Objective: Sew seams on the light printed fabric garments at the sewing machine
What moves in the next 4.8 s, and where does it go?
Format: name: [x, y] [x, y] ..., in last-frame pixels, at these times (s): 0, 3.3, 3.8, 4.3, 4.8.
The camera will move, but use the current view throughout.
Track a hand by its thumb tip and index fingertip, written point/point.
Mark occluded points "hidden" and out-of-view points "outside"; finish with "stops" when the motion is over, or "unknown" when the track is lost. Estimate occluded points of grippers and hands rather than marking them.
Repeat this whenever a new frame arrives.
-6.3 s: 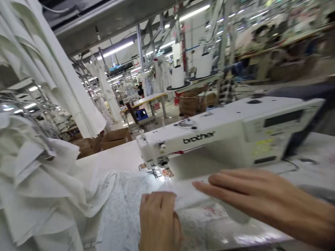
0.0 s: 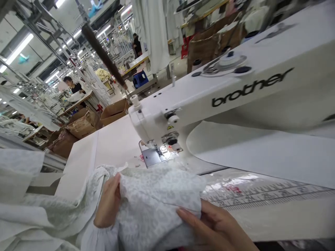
light leopard-print garment: [149, 206] [143, 177] [132, 166] [125, 169] [138, 203]
left hand: [120, 173]/[127, 185] [147, 153]/[147, 155] unknown
right hand: [181, 208]/[176, 216] [186, 182]/[173, 172] [188, 172]/[174, 166] [182, 180]/[177, 180] [177, 207]/[194, 210]

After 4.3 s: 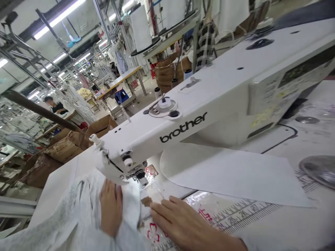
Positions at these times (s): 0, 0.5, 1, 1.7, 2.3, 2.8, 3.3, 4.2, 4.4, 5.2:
light leopard-print garment: [97, 213] outside outside outside [119, 220] [106, 224] [106, 232] [114, 233] [110, 238] [115, 219]
right hand: [158, 214]/[154, 215] outside outside [162, 249]/outside [159, 198]/[143, 187] [167, 216]/[155, 212] outside/[152, 224] unknown

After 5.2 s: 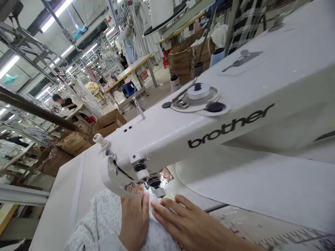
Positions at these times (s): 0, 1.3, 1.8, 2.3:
light leopard-print garment: [123, 223] outside [116, 242] outside
left hand: [143, 195]/[147, 190] outside [95, 236]/[95, 217] outside

